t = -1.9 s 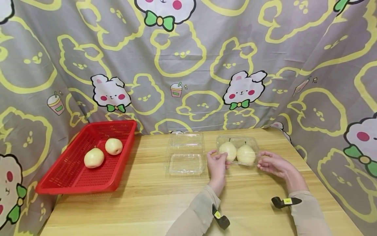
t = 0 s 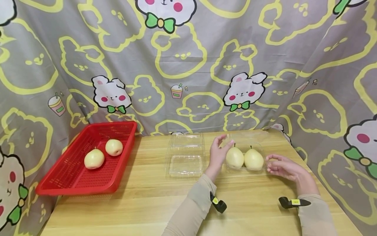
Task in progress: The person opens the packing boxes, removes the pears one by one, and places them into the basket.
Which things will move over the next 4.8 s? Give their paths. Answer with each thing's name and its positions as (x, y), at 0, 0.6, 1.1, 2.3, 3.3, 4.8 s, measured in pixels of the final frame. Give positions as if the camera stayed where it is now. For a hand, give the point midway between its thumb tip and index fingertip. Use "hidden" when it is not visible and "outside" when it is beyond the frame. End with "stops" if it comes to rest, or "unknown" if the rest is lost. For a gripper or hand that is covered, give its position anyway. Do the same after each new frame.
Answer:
left hand: (231, 138) (226, 134) (222, 132) (220, 133) (219, 135) (226, 141)

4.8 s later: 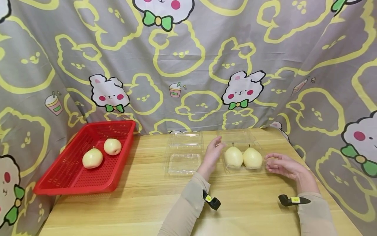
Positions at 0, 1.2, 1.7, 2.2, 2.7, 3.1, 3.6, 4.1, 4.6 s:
pale yellow pear: (234, 157) (236, 157) (237, 157) (238, 157) (238, 156) (238, 156) (237, 154) (235, 151) (233, 148)
left hand: (225, 140) (239, 148) (239, 153) (240, 156) (241, 156) (241, 155) (242, 153) (241, 149) (237, 144)
right hand: (269, 162) (266, 150) (266, 152) stops

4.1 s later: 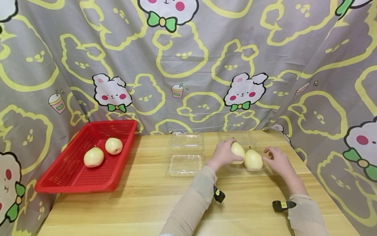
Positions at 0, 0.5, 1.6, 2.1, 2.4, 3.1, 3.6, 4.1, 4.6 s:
pale yellow pear: (237, 153) (234, 150) (217, 136) (201, 130) (193, 129) (169, 126) (157, 126) (140, 124) (118, 123)
left hand: (242, 150) (239, 145) (219, 131) (202, 125) (193, 123) (166, 120) (153, 120) (135, 118) (112, 117)

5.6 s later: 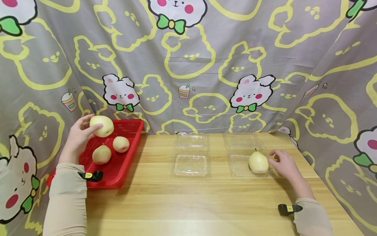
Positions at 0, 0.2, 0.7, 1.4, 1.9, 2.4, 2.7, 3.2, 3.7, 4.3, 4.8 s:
pale yellow pear: (102, 126) (101, 127) (106, 133) (118, 142) (124, 146) (123, 149) stops
left hand: (96, 120) (95, 121) (100, 128) (115, 136) (124, 142) (125, 145) (123, 146) (121, 145) (113, 134) (109, 127) (122, 125)

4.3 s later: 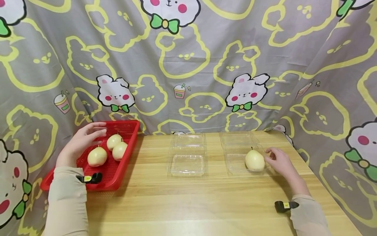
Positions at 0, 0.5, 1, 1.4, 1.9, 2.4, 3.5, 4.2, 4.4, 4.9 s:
left hand: (104, 129) (117, 127) (139, 124) (165, 122) (194, 125) (216, 131) (248, 146) (255, 151) (255, 152) (258, 156)

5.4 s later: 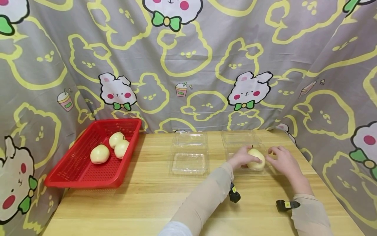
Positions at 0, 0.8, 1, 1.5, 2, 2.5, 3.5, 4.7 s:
pale yellow pear: (256, 159) (253, 155) (252, 153) (249, 150) (242, 145) (233, 141) (208, 131) (159, 130)
left hand: (259, 155) (255, 150) (254, 148) (250, 145) (242, 140) (233, 135) (207, 125) (157, 124)

